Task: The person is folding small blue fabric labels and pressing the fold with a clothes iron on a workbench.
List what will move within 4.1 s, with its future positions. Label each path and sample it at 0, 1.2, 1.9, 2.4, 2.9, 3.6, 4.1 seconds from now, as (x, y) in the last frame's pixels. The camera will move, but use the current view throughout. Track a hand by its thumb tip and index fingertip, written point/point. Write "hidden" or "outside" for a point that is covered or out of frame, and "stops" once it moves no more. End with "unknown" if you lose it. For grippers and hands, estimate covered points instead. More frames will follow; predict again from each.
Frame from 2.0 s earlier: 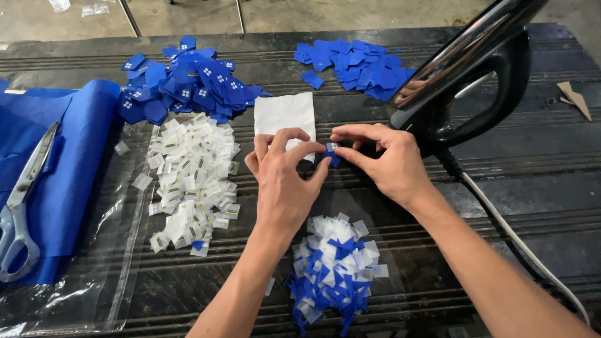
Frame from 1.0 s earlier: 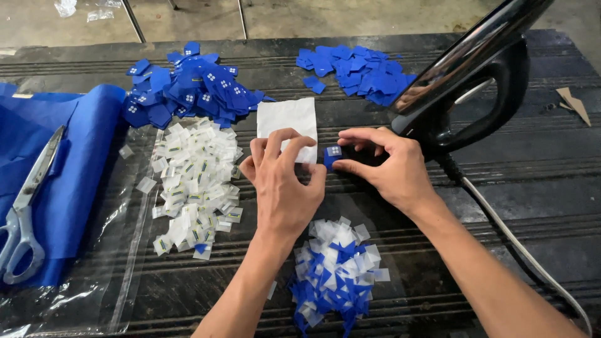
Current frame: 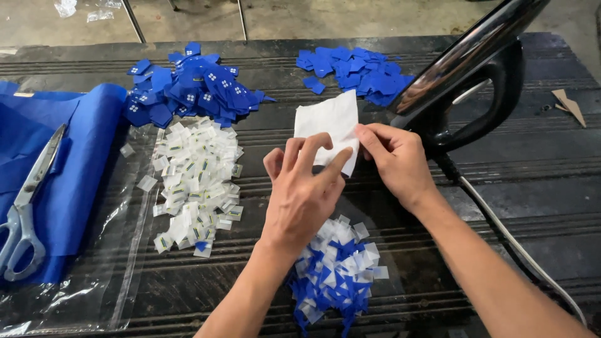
black clothes iron: (460, 86) (460, 86) (460, 86) (460, 86) (460, 86) (438, 73) (446, 152)
white pressing cloth: (327, 130) (337, 162) stops
left hand: (334, 168)/(352, 152) (314, 160)/(308, 143) (326, 164)/(323, 149) (321, 164)/(322, 149) (320, 166)/(321, 150) (322, 174)/(321, 149) (323, 172)/(316, 154)
right hand: (359, 127)/(348, 137) (363, 152)/(369, 167) (347, 162)/(350, 148) (347, 165)/(350, 148) (454, 131)/(465, 155) (468, 72)/(476, 80) (417, 94)/(448, 108)

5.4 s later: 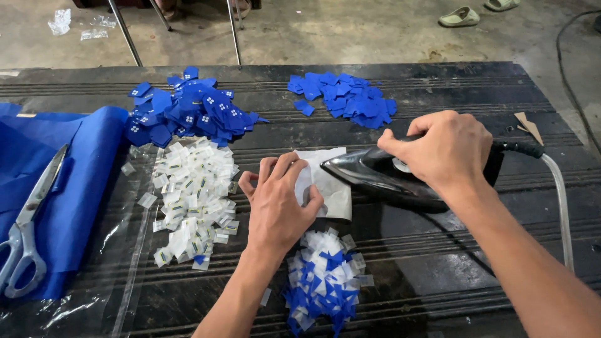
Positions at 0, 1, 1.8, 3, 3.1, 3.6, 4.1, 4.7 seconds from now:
black clothes iron: (413, 172) (409, 135) (427, 97) (439, 109) stops
white pressing cloth: (323, 183) (323, 183) (323, 183) (323, 183) (323, 181) (321, 167) (315, 158) (282, 153)
left hand: (312, 190)/(306, 166) (313, 190)/(306, 171) (313, 191)/(307, 166) (351, 221)/(325, 174) (348, 223)/(326, 176) (317, 189)/(324, 173) (314, 171)/(319, 163) (278, 174)/(285, 146)
right hand: (392, 133)/(413, 157) (426, 92)/(427, 123) (466, 88)/(445, 115) (460, 117)/(471, 134) (473, 128)/(485, 143) (370, 163)/(374, 159) (328, 180)/(328, 176) (325, 183)/(327, 175)

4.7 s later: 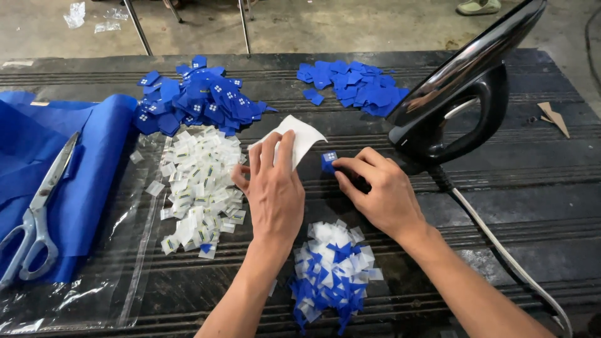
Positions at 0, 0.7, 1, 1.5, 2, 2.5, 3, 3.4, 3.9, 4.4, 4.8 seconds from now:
white pressing cloth: (289, 141) (271, 144) stops
blue fabric piece with white logo: (329, 162) (330, 162) (330, 160) (325, 159) (323, 151) (323, 149) (322, 150) (324, 151) (322, 154) (321, 155) (321, 159)
small clear backing film: (330, 157) (330, 157) (331, 156) (328, 157) (326, 150) stops
left hand: (284, 163)/(292, 134) (296, 157)/(281, 141) (326, 170)/(320, 159) (313, 161)/(317, 136) (318, 158)/(318, 135) (317, 159)/(310, 138) (316, 164)/(311, 136) (318, 162)/(311, 133) (313, 160)/(306, 132) stops
right hand: (333, 173)/(336, 164) (334, 173)/(335, 164) (334, 168)/(335, 147) (327, 166)/(329, 151) (322, 160)/(325, 144) (320, 161)/(326, 149) (321, 158)/(325, 150) (325, 156)/(326, 148) (323, 158)/(325, 150) (327, 155)/(325, 150) (332, 152)/(329, 146)

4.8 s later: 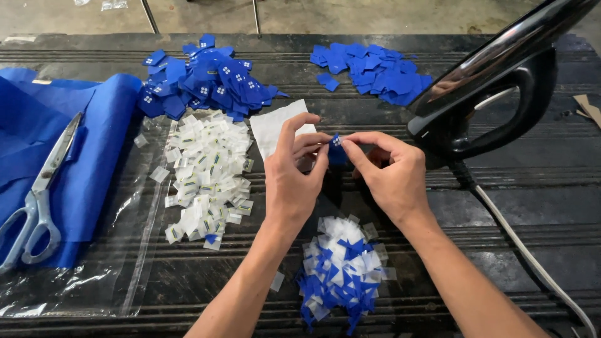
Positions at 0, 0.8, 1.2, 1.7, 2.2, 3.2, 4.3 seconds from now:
blue fabric piece with white logo: (336, 149) (324, 143) (324, 144) (325, 143) (336, 159) stops
small clear backing film: (341, 140) (337, 227) (333, 242) hidden hidden hidden hidden
left hand: (325, 150)/(317, 117) (309, 143)/(295, 120) (312, 143)/(297, 120) (316, 143)/(299, 121) (325, 148)/(310, 127) (328, 150)/(306, 124) (331, 150)/(312, 126)
right hand: (348, 142)/(345, 136) (343, 221)/(335, 223) (334, 239)/(337, 233) (331, 153)/(349, 136) (338, 145)/(337, 144) stops

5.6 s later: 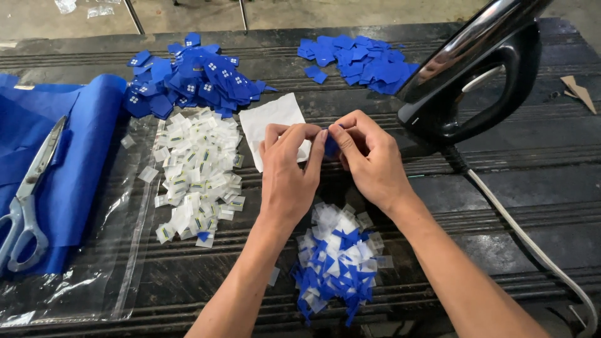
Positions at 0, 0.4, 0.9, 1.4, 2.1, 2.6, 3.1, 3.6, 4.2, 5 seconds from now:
blue fabric piece with white logo: (331, 143) (329, 138) (327, 142) (286, 108) hidden hidden hidden hidden hidden hidden
pile of plain blue fabric pieces: (359, 62) (359, 62) (359, 62) (359, 62) (359, 62) (356, 56) (349, 58) (345, 62) (336, 66) (337, 69)
left hand: (322, 134)/(325, 143) (319, 133)/(324, 139) (321, 134)/(326, 138) (284, 110)/(283, 115) (302, 81)/(310, 76) (366, 98)/(407, 64) (352, 92)/(369, 90) (347, 101)/(362, 90) (318, 119)/(338, 110) (310, 125)/(331, 118)
right hand: (332, 125)/(328, 138) (338, 120)/(331, 137) (332, 125)/(326, 138) (336, 120)/(327, 132) (349, 121)/(344, 132) (360, 120)/(357, 129) (363, 119)/(357, 130) (366, 121)/(361, 129) (344, 137)/(349, 107) (345, 135)/(339, 131)

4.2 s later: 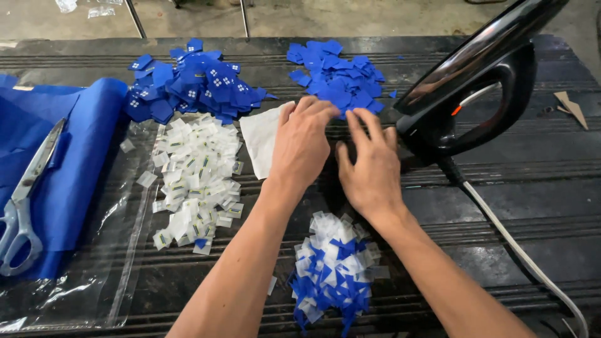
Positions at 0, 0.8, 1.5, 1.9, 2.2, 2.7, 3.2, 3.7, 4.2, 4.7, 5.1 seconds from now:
white pressing cloth: (268, 140) (268, 140) (276, 136) stops
plain blue fabric piece: hidden (340, 133) (333, 144) (332, 149) (331, 153) stops
left hand: (318, 128)/(338, 119) (310, 134)/(331, 128) (299, 145)/(322, 150) (293, 147)/(315, 149) (296, 147)/(310, 147) (297, 144)/(311, 136) (223, 145)/(221, 128) (230, 155)/(224, 152) (217, 151)/(221, 146) (221, 153)/(227, 149) (263, 122)/(258, 108)
right hand: (343, 147)/(349, 117) (344, 145)/(339, 141) (339, 152)/(337, 141) (338, 154)/(338, 141) (334, 155)/(338, 141) (330, 156)/(337, 147) (346, 145)/(340, 138) stops

